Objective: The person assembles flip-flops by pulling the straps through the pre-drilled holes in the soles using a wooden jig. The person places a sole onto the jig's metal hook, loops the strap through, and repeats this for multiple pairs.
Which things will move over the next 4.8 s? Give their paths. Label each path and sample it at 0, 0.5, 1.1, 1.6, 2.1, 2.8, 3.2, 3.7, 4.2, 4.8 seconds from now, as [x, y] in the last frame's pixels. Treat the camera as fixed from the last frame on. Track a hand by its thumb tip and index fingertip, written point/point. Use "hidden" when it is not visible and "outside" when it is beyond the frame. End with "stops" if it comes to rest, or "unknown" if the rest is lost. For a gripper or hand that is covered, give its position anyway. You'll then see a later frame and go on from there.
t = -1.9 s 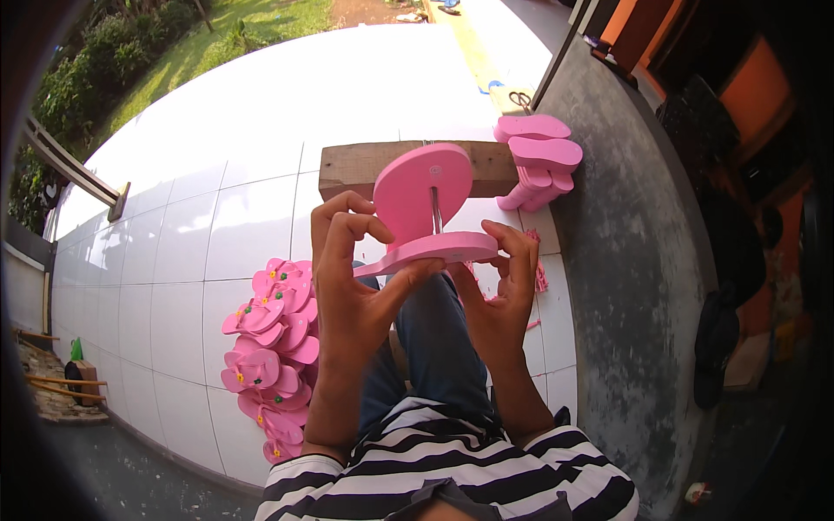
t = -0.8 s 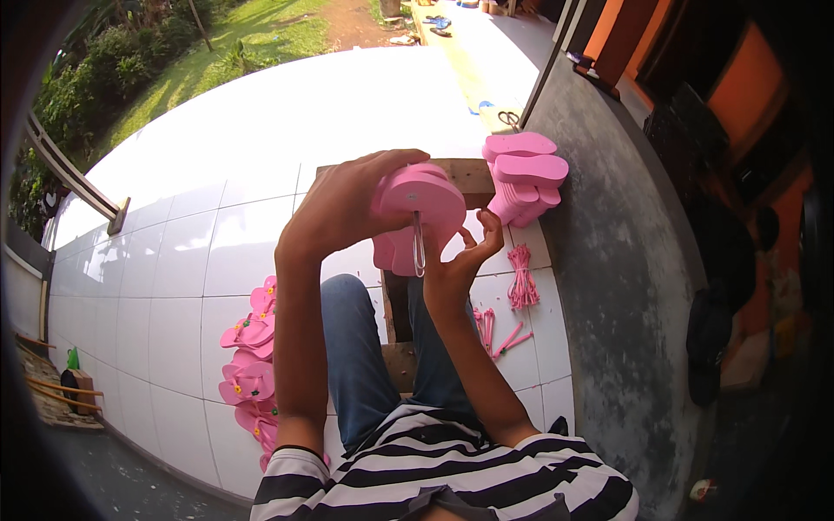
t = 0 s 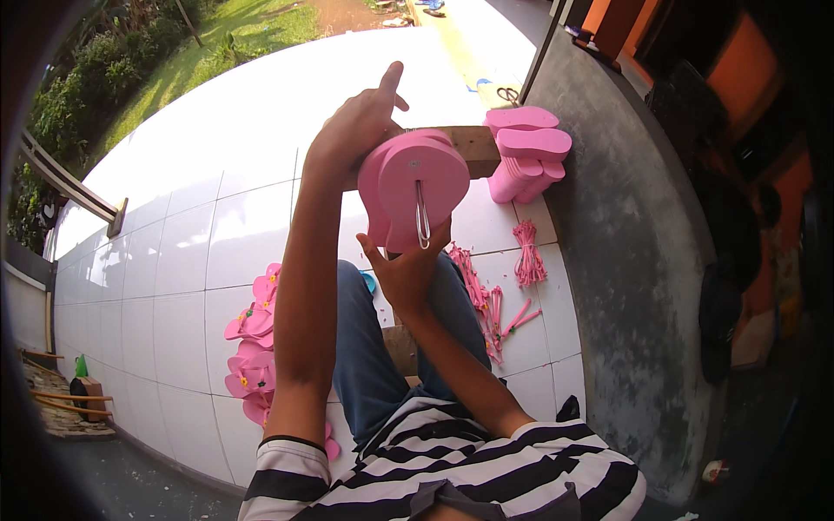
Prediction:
left hand: [399, 76]/[399, 108] [400, 126]/[409, 80] [401, 133]/[419, 103] [361, 49]/[368, 63] [261, 196]/[278, 196] [355, 221]/[352, 217] [359, 237]/[351, 229] [379, 276]/[371, 265] [372, 273]/[364, 261] [369, 272]/[361, 259]
right hand: [371, 234]/[441, 204] [443, 246]/[462, 221] [382, 318]/[380, 311] [378, 300]/[371, 285] [376, 299]/[373, 282] [484, 303]/[452, 267] [459, 258]/[447, 220] [442, 248]/[425, 214] [447, 263]/[440, 221] [408, 266]/[422, 251]

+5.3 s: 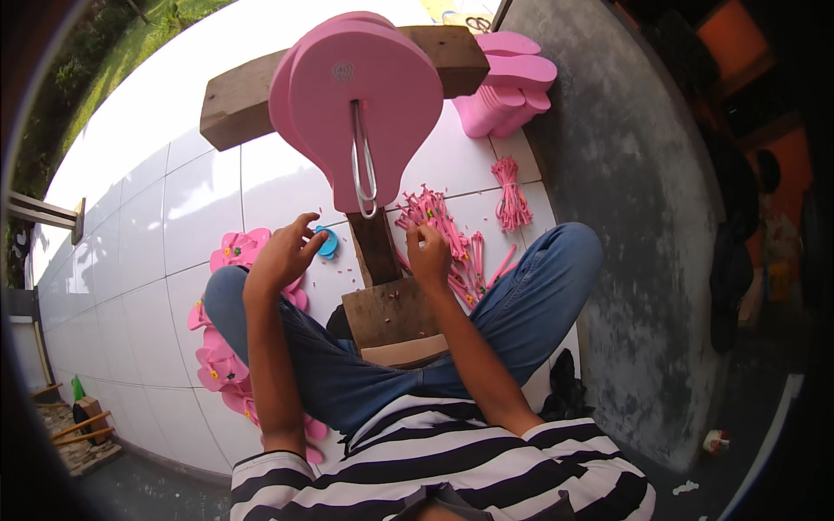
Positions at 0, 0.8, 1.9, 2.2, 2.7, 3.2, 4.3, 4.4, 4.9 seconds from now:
pink strap with green flower: hidden [434, 219] [411, 226] [423, 239] [444, 308] [615, 303] [423, 222] [421, 227] [420, 220]
pink strap with yellow flower: hidden hidden [402, 285] [394, 239] [412, 321] [212, 367] [371, 371] stops
left hand: [326, 233]/[316, 216] [339, 239]/[330, 234] [414, 251]/[406, 246] [394, 238]/[403, 241] [416, 321]/[403, 327] [230, 353]/[246, 367] [316, 196]/[312, 167] [297, 141]/[286, 95] [330, 94]/[325, 51]
right hand: [409, 230]/[414, 232] [437, 226]/[437, 231] [415, 237]/[412, 227] [433, 231]/[423, 238] [451, 314]/[449, 319] [614, 301]/[603, 311] [401, 221]/[403, 204] [388, 220]/[393, 201] [393, 214]/[398, 219]

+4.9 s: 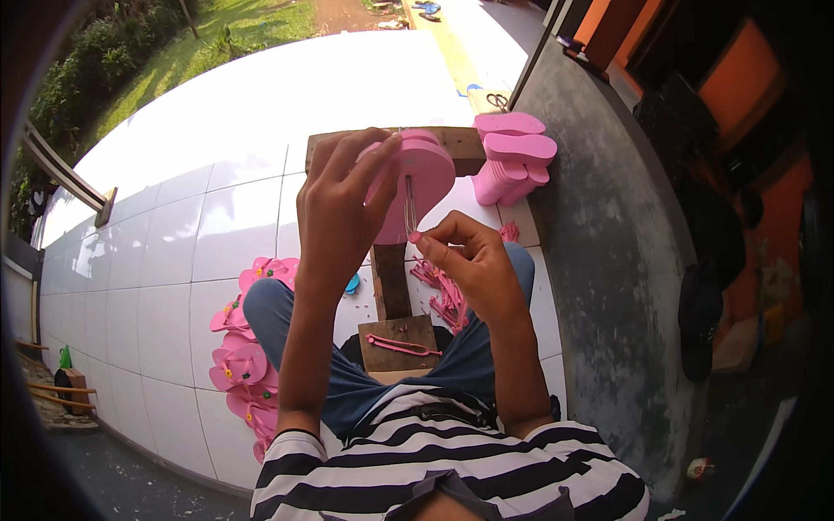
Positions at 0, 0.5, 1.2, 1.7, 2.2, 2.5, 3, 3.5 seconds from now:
pink flip-flop sole: [414, 185] [417, 190] [415, 188] [416, 213] [414, 237] [423, 341] [413, 291] [403, 275]
pink strap with green flower: [437, 247] [455, 236] [425, 262] [421, 229] [447, 339] [460, 395] [419, 361] [413, 317]
left hand: [394, 166]/[395, 141] [414, 179]/[406, 152] [401, 167]/[388, 144] [398, 202]/[393, 183] [402, 218]/[391, 197] [426, 323]/[414, 304] [416, 304]/[404, 279] [400, 298]/[380, 281]
right hand: [421, 241]/[423, 246] [421, 228]/[423, 227] [419, 204]/[421, 203] [430, 215]/[448, 175] [409, 230]/[415, 203] [426, 339]/[461, 293] [406, 311]/[407, 300] [405, 293]/[409, 279]

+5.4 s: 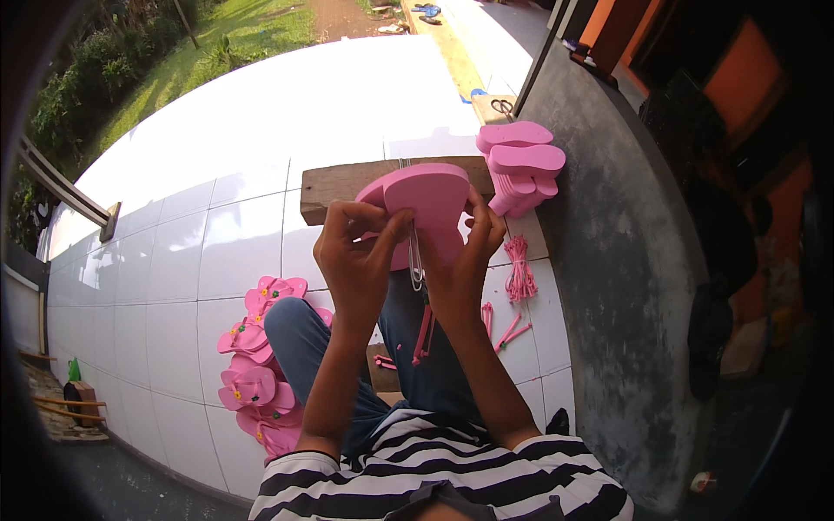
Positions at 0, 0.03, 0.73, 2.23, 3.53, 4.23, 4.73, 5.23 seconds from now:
pink flip-flop sole: [427, 211] [428, 211] [426, 216] [431, 214] [425, 253] [436, 369] [410, 336] [409, 324]
pink strap with green flower: [425, 332] [424, 334] [408, 312] [442, 301] [427, 332] [438, 431] [425, 414] [416, 391]
left hand: [400, 214]/[380, 214] [400, 212]/[379, 215] [382, 340]/[381, 339] [408, 205]/[403, 178] [419, 225]/[436, 219] [433, 355]/[430, 349] [398, 320]/[394, 309] [436, 354]/[392, 331]
right hand: [414, 236]/[476, 196] [414, 237]/[481, 199] [467, 336]/[468, 327] [418, 299]/[425, 290] [418, 253]/[409, 205] [434, 365]/[460, 338] [414, 387]/[424, 385] [433, 321]/[433, 299]

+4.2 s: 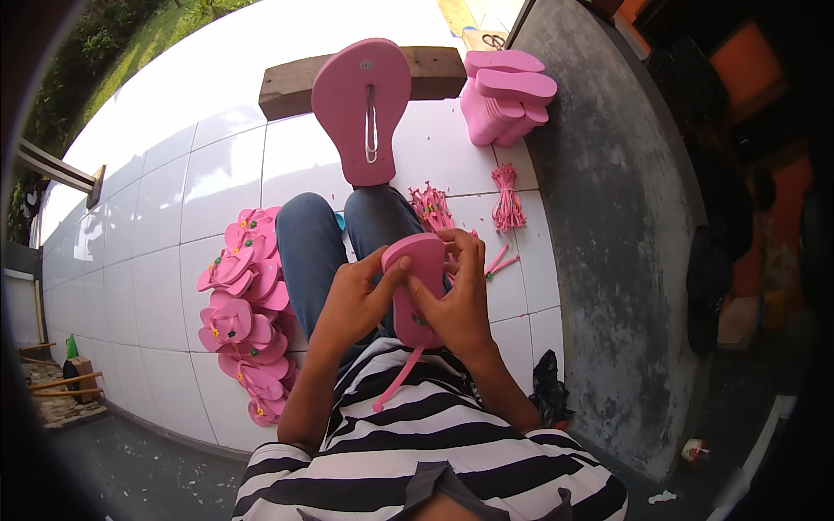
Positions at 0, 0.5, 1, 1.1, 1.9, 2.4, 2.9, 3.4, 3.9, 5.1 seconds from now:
pink flip-flop sole: [414, 287] [386, 250] [380, 226] [372, 217] [362, 101] [361, 121] [361, 121] [358, 116] [365, 114] [351, 242]
pink strap with green flower: [412, 354] [398, 333] [385, 301] [383, 295] [359, 231] [373, 224] [423, 196] [392, 168] [388, 169] [399, 298]
left hand: [406, 262]/[406, 260] [369, 224]/[366, 215] [405, 252]/[350, 217] [401, 242]/[339, 209] [379, 95]/[322, 54] [401, 292]/[406, 278] [426, 233]/[432, 214] [332, 113]/[305, 64] [349, 97]/[326, 78] [374, 266]/[354, 246]
right hand: [407, 275]/[436, 244] [386, 302]/[397, 300] [404, 218]/[403, 188] [400, 211]/[397, 182] [386, 129]/[402, 125] [392, 303]/[395, 300] [448, 191]/[436, 181] [402, 162]/[389, 193] [400, 154]/[384, 180] [395, 288]/[406, 243]

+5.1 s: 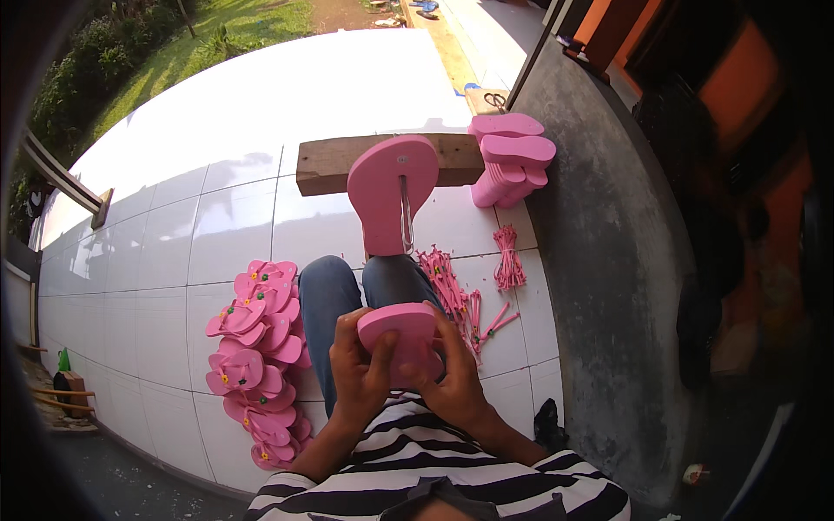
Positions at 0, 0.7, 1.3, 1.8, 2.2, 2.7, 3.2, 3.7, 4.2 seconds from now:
pink flip-flop sole: [404, 339] [405, 315] [347, 296] [463, 287] [471, 283] [471, 283] hidden hidden hidden
pink strap with green flower: [420, 365] [416, 338] [354, 310] [471, 289] [481, 297] hidden hidden hidden hidden
pink strap with yellow flower: [380, 342] [380, 342] [380, 342] [391, 351] [374, 332] [404, 313] [341, 297] [367, 300] [373, 300]
left hand: [397, 337]/[377, 318] [349, 285]/[346, 270] [334, 350]/[336, 339] [439, 317]/[441, 311] [427, 326]/[421, 321] [415, 320]/[412, 321] [414, 296]/[408, 278] [377, 141]/[372, 129] [401, 158]/[397, 145]
right hand: [416, 356]/[424, 315] [457, 334]/[451, 328] [410, 314]/[414, 305] [405, 358]/[410, 346] [410, 351]/[413, 340] [416, 304]/[413, 297] [429, 265]/[426, 251] [417, 255]/[423, 243] [413, 257]/[417, 249]

